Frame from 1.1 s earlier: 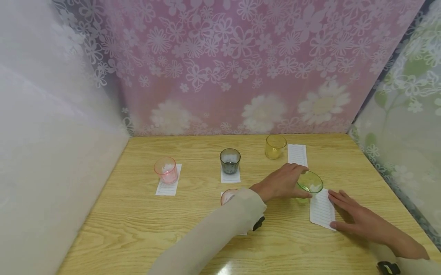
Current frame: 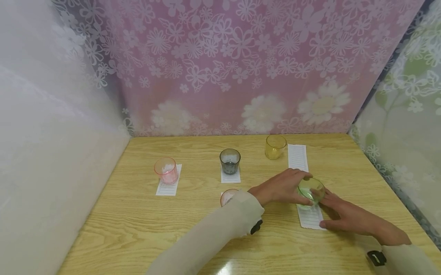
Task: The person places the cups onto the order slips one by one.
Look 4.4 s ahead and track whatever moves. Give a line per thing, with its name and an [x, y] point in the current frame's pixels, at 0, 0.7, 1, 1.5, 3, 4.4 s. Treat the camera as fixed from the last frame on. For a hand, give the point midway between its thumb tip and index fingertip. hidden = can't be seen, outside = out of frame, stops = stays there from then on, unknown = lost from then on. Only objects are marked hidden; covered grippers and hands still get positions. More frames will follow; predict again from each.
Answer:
green translucent cup: [310, 192] [312, 200] stops
left hand: [317, 190] [319, 197] [320, 197] [319, 197] [291, 149] [283, 139]
right hand: [317, 205] [317, 205] [318, 203] [318, 204] [323, 163] [308, 156]

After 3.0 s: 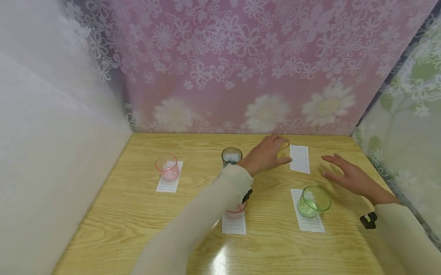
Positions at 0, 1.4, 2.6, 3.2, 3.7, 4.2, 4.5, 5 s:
yellow translucent cup: [283, 148] [279, 146] [279, 145] [280, 143] [279, 139] [282, 141] [285, 142] [286, 146]
white paper order slip: [300, 159] [300, 159] [300, 159] [300, 159] [297, 158] [291, 161] [289, 163] [288, 166]
left hand: [294, 150] [286, 139] [284, 140] [282, 140] [283, 137] [287, 138] [289, 139] [291, 142]
right hand: [326, 165] [310, 157] [307, 159] [307, 160] [305, 161] [300, 162] [297, 163] [296, 165]

